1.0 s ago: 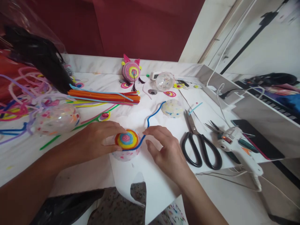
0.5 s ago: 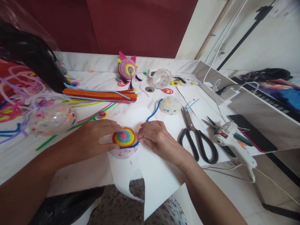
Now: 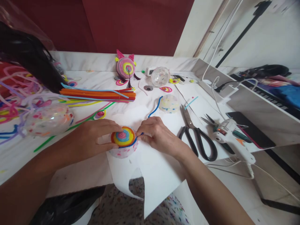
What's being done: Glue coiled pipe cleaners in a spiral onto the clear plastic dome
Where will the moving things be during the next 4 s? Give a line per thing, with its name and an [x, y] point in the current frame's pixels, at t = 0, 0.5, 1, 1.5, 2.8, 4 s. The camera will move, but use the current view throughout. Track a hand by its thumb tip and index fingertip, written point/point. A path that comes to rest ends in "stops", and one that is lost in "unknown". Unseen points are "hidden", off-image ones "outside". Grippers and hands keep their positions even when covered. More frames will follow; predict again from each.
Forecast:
clear plastic dome with rainbow spiral: [123, 141] [124, 141] [123, 144] [118, 142] [136, 128] [135, 128]
blue pipe cleaner: [150, 117] [151, 118] [162, 129] [169, 140] [186, 148] [172, 115]
white paper sheet with cutout: [150, 166] [150, 166] [150, 166] [141, 173] [136, 167] [135, 164]
left hand: [119, 141]/[122, 133] [120, 142]/[123, 133] [119, 144]/[123, 134] [116, 153]/[110, 132] [134, 133]/[137, 124] [132, 129]/[137, 123]
right hand: [137, 137]/[136, 139] [136, 136]/[134, 135] [135, 142]/[130, 132] [133, 143]/[127, 131] [143, 134]/[142, 123] [148, 124]/[145, 125]

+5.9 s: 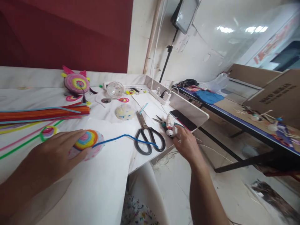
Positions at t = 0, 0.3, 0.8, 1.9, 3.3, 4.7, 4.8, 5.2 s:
white hot glue gun: [172, 128] [172, 127] [172, 128] [132, 155] [119, 152] [120, 150] [120, 150] [122, 144]
left hand: [85, 150]/[91, 146] [86, 147]/[88, 135] [86, 146]/[87, 135] [85, 148]/[89, 136] stops
right hand: [176, 136]/[172, 127] [173, 135]/[172, 126] [170, 133]/[172, 128] [133, 156]/[131, 175] [117, 155]/[124, 180] [117, 154]/[125, 179] [117, 153]/[125, 177] [119, 147]/[126, 170]

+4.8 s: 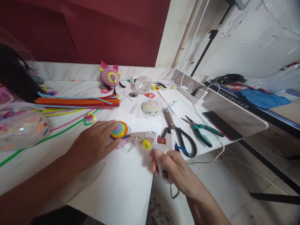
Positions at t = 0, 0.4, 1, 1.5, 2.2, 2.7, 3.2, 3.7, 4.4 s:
white hot glue gun: [158, 147] [158, 141] [157, 136] [158, 145] [159, 145] [157, 132] [155, 129] [158, 135] [155, 129]
right hand: [150, 148]/[154, 173] [151, 142]/[153, 166] [148, 136]/[151, 160] [150, 146]/[153, 172] [149, 148]/[154, 173] [148, 135]/[150, 153] [148, 130]/[149, 145] [150, 137]/[153, 156] [146, 130]/[149, 146]

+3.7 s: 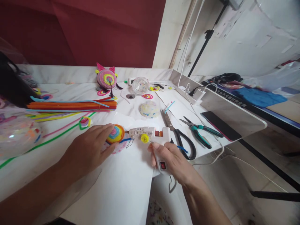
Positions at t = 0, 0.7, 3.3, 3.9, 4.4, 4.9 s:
blue pipe cleaner: [127, 139] [127, 139] [127, 139] [133, 140] [127, 136] [126, 132]
white hot glue gun: [156, 139] [152, 132] [186, 134] [190, 137] stops
right hand: [147, 142]/[151, 161] [143, 135]/[147, 150] [191, 144]/[188, 133] [136, 139]/[130, 137] [132, 133]/[128, 135] [129, 129]/[126, 132]

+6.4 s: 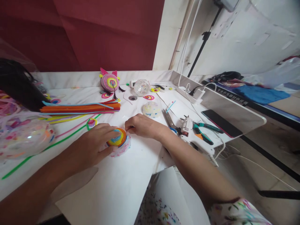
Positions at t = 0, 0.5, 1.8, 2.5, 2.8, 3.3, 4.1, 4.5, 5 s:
clear plastic dome with rainbow spiral: [119, 141] [121, 141] [121, 140] [121, 141] [121, 140] [120, 142] [118, 143] [115, 142] [113, 143]
blue pipe cleaner: [172, 128] [169, 123] [124, 130] [125, 118] [123, 114] [120, 112] [117, 113] [119, 114] [121, 115]
left hand: [111, 142]/[121, 139] [111, 144]/[125, 137] [113, 145]/[127, 141] [113, 144]/[126, 141] [113, 144]/[126, 141] [113, 145]/[125, 141] [112, 142]/[120, 139] [112, 144]/[117, 137] [106, 142]/[111, 131]
right hand: [130, 131]/[127, 135] [130, 128]/[127, 132] [125, 126]/[121, 128] [123, 128]/[125, 129] [125, 128]/[122, 131] [124, 132]/[123, 137] [122, 135]/[122, 137] [121, 139]/[123, 138] [121, 138]/[122, 136]

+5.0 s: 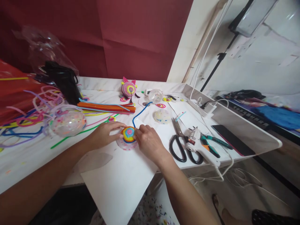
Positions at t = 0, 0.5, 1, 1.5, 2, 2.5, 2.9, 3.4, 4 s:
left hand: [124, 135]/[127, 128] [123, 136]/[129, 129] [124, 141]/[126, 127] [125, 142]/[127, 132] [122, 132]/[124, 131] [123, 132]/[124, 131] [123, 133]/[123, 131] [122, 134]/[119, 134] [123, 134]/[120, 133]

